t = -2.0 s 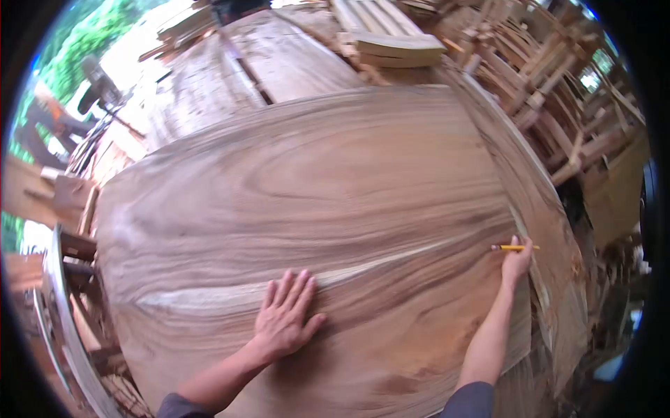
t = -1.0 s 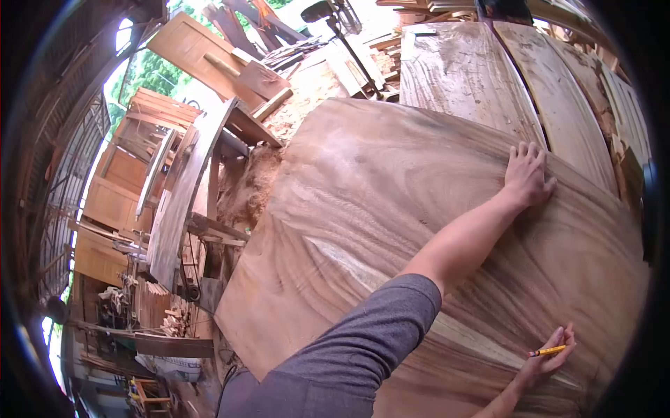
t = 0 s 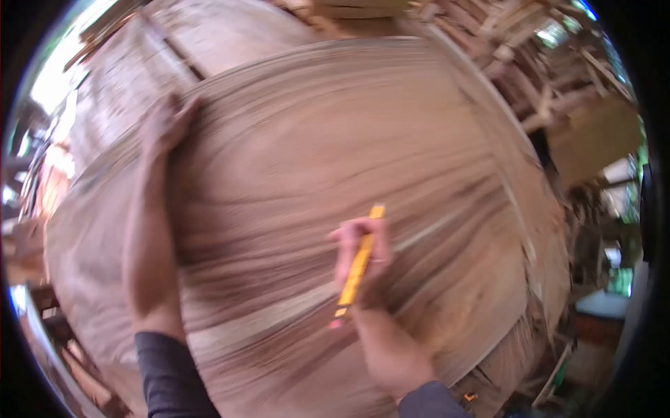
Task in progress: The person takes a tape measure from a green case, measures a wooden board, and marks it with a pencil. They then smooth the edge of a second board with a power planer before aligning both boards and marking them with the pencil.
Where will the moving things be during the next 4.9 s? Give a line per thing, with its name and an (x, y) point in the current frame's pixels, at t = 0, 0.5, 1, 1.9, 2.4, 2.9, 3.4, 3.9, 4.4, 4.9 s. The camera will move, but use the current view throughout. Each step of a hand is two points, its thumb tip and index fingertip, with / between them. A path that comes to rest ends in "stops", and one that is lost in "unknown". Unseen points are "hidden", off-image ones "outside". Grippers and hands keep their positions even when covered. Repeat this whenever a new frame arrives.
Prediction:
yellow pencil: (357, 268) (340, 256) (339, 255) (337, 342) (339, 333) (350, 328) (343, 334) (341, 334) (335, 336) (335, 333)
left hand: (199, 99)/(176, 105) (200, 96)/(174, 92) (197, 102)/(175, 91) (288, 377)/(243, 339) (120, 368)/(97, 352) (99, 360)/(103, 351) (98, 359)/(103, 354) (159, 375)/(134, 344) (255, 371)/(229, 328) (285, 373)/(249, 333)
right hand: (347, 224)/(351, 227) (328, 230)/(340, 230) (329, 229)/(340, 230) (330, 331)/(347, 311) (328, 320)/(340, 311) (339, 313)/(346, 306) (335, 317)/(338, 310) (328, 319)/(342, 306) (325, 321)/(348, 306) (326, 324)/(347, 311)

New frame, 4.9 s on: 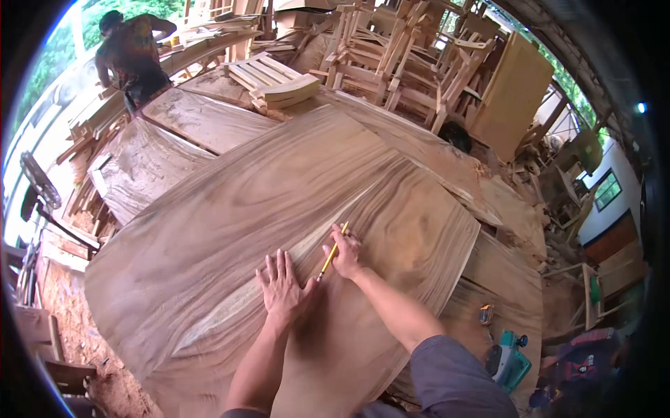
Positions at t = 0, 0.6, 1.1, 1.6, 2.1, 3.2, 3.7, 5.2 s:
yellow pencil: (333, 252) (396, 365) (410, 366) (416, 350) (411, 354) (406, 325) (335, 351) outside
left hand: (312, 279)/(284, 255) (326, 309)/(298, 291) (341, 319)/(312, 301) (322, 290)/(290, 272) (317, 306)/(288, 290) outside outside outside
right hand: (326, 246)/(333, 233) (388, 363)/(392, 350) (403, 360)/(405, 350) (408, 344)/(410, 334) (402, 346)/(403, 337) (396, 319)/(396, 310) (324, 354)/(336, 341) outside

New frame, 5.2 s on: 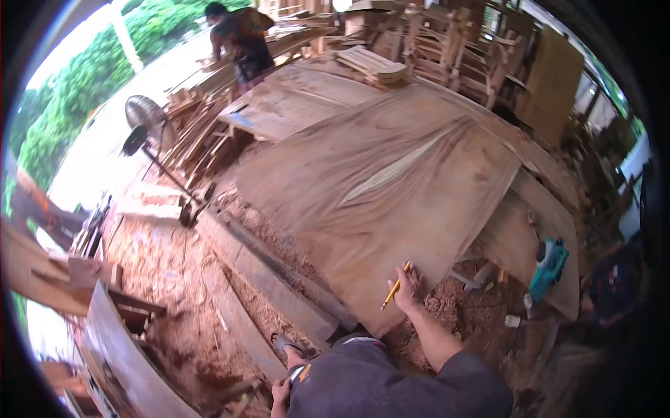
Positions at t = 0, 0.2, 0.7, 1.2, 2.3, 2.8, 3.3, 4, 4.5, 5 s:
yellow pencil: (396, 285) (391, 283) (393, 359) (339, 381) (326, 375) (327, 371) hidden hidden hidden hidden
left hand: (288, 378)/(287, 380) (257, 354)/(258, 356) (193, 303)/(194, 306) (253, 337)/(259, 337) (231, 315)/(231, 317) (224, 305)/(224, 306) (225, 312)/(228, 314) stops
right hand: (391, 283)/(399, 268) (387, 277)/(398, 267) (384, 360)/(392, 361) (330, 370)/(333, 378) (316, 370)/(316, 374) (317, 366)/(320, 369) (306, 360)/(309, 360) stops

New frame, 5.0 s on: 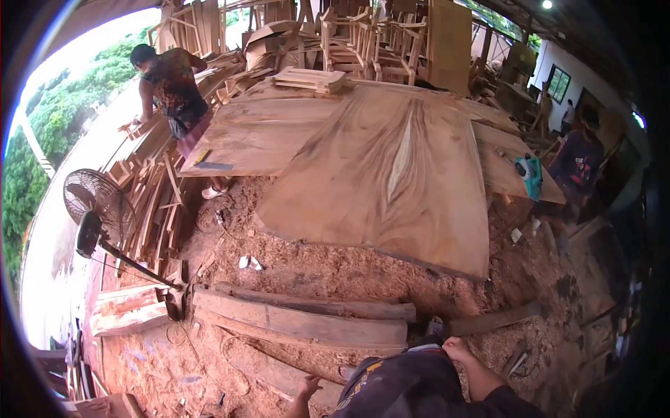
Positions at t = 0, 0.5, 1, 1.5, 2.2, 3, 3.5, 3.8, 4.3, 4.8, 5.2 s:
yellow pencil: hidden hidden hidden hidden hidden hidden hidden hidden (478, 304) (525, 248) (532, 260)
left hand: (321, 376)/(319, 376) (324, 373)/(325, 376) (323, 376)/(324, 376) (327, 377)/(323, 381) (328, 376)/(325, 374) (335, 368)/(330, 368) (339, 371)/(336, 371) (350, 366)/(349, 365) (458, 286)/(451, 271) (485, 210)/(469, 199) (491, 213)/(476, 198)
right hand: (443, 347)/(444, 346) (446, 350)/(448, 349) (447, 351)/(448, 350) (445, 350)/(447, 349) (440, 347)/(440, 346) (445, 345)/(445, 344) (445, 345)/(446, 344) (459, 343)/(459, 343) (472, 305)/(472, 303) (521, 243)/(518, 244) (526, 255)/(524, 262)

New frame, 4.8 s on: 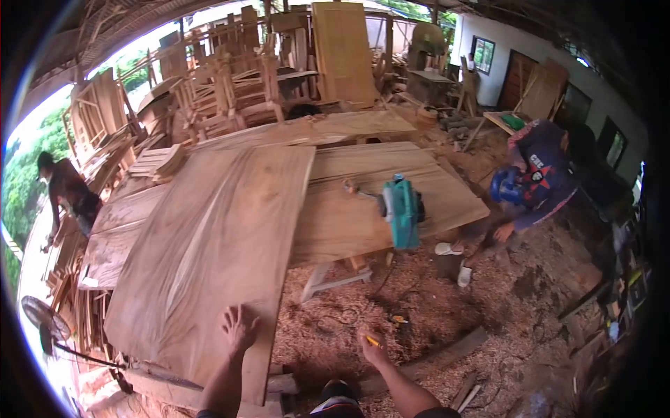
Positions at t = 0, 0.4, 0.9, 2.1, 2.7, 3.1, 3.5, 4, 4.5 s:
yellow pencil: (373, 342) (402, 344) (384, 261) (268, 198) (259, 185) (169, 242) (193, 207) (283, 159) (334, 171)
left hand: (259, 321)/(240, 307) (278, 319)/(252, 303) (294, 318)/(265, 296) (246, 276)/(228, 278) (189, 246)/(173, 252) (187, 245)/(172, 251) unknown
right hand: (362, 338)/(362, 336) (386, 343)/(388, 348) (369, 263)/(368, 263) (256, 202)/(257, 202) (243, 184)/(242, 184) (163, 239)/(163, 239) (183, 205)/(184, 206) (275, 152)/(275, 152) (333, 169)/(329, 163)

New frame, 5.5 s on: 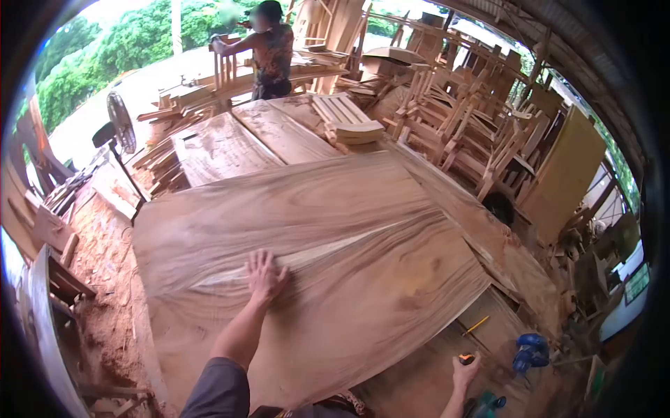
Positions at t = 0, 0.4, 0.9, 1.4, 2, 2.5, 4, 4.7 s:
orange and black tape measure: (466, 358) (356, 409) hidden hidden (386, 411) outside (372, 417) (389, 414)
left hand: (286, 267)/(269, 251) (359, 403)/(363, 392) unknown
right hand: (454, 361)/(473, 351) (343, 413)/(362, 392) unknown

